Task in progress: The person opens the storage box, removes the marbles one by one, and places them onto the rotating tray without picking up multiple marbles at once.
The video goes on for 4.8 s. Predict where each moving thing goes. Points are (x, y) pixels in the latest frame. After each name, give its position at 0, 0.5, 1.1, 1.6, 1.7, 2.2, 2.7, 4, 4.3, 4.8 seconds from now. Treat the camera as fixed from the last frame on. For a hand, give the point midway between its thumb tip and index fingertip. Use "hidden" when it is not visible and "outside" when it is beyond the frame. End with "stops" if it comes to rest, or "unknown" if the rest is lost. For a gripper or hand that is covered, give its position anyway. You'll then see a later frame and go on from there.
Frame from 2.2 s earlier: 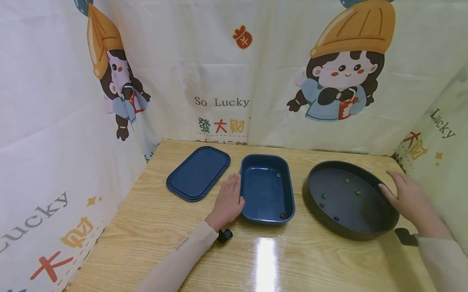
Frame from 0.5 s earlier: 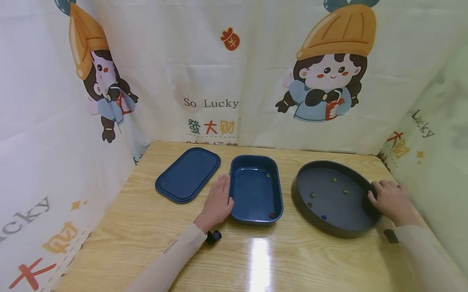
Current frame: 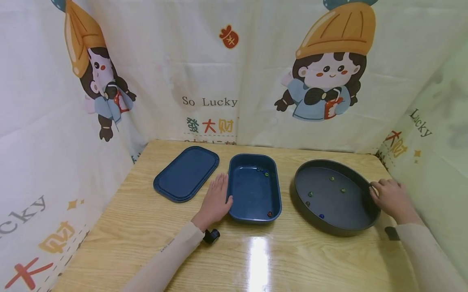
red marble: (270, 214) (270, 214) (270, 214) (270, 214) (270, 214) (270, 214) (268, 214) (272, 197) (281, 185) (309, 173)
left hand: (229, 187) (235, 180) (266, 181) (274, 203) (273, 207) (271, 215) (269, 218) (274, 200) (283, 190) (312, 176)

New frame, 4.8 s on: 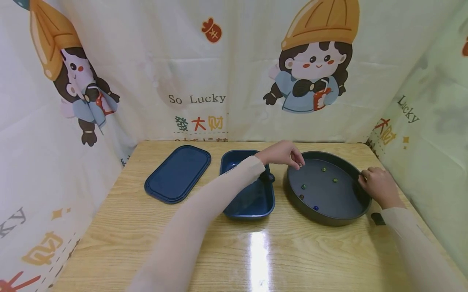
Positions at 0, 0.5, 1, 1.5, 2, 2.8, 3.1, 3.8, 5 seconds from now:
red marble: (301, 165) (312, 159) (321, 165) (328, 178) (323, 187) stops
left hand: (304, 168) (315, 161) (324, 167) (332, 181) (324, 189) (322, 170) (307, 161) (268, 155) (258, 168)

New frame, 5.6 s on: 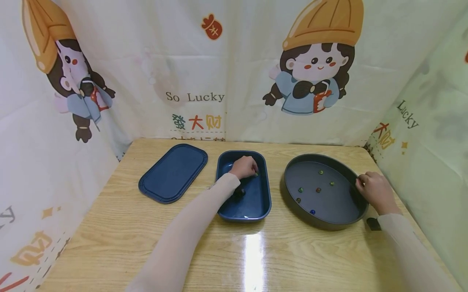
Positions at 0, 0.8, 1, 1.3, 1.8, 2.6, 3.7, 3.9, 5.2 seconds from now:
green marble: (257, 173) (258, 177) (258, 177) (259, 168) (272, 152) (303, 157) (315, 167) (313, 170) (309, 178)
left hand: (257, 173) (260, 177) (260, 175) (261, 167) (274, 152) (305, 157) (316, 169) (315, 173) (311, 179)

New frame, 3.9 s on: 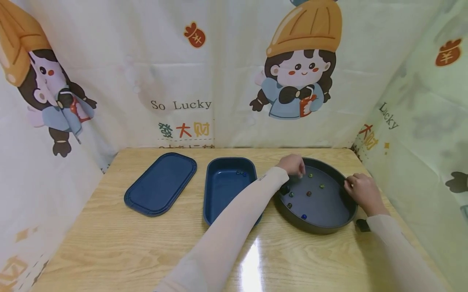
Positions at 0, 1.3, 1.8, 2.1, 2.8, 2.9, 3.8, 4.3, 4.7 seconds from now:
green marble: (301, 176) (297, 185) (289, 195) stops
left hand: (304, 177) (300, 183) (306, 178) (295, 176) (259, 164) (254, 165) (245, 172) (245, 174) (247, 176)

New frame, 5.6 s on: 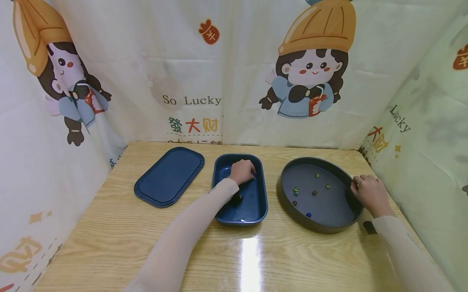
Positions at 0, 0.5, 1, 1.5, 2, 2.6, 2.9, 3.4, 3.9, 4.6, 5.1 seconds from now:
blue marble: (254, 177) (255, 174) (263, 162) (283, 157) (305, 162) (313, 173) (313, 176) (310, 181) (307, 185) stops
left hand: (257, 177) (257, 173) (265, 164) (285, 159) (307, 164) (315, 175) (316, 179) (313, 183) (308, 186) (309, 184) (317, 177)

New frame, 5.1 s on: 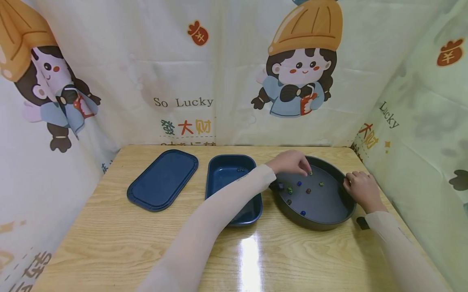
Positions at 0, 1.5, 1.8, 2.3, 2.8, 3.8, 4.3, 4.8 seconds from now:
clear teal marble: (241, 170) (241, 170) (241, 170) (241, 170) (239, 170) (240, 173) (246, 171) (260, 163)
left hand: (310, 175) (245, 163) (244, 168) (241, 171) (239, 170) (241, 173) (246, 172) (262, 164)

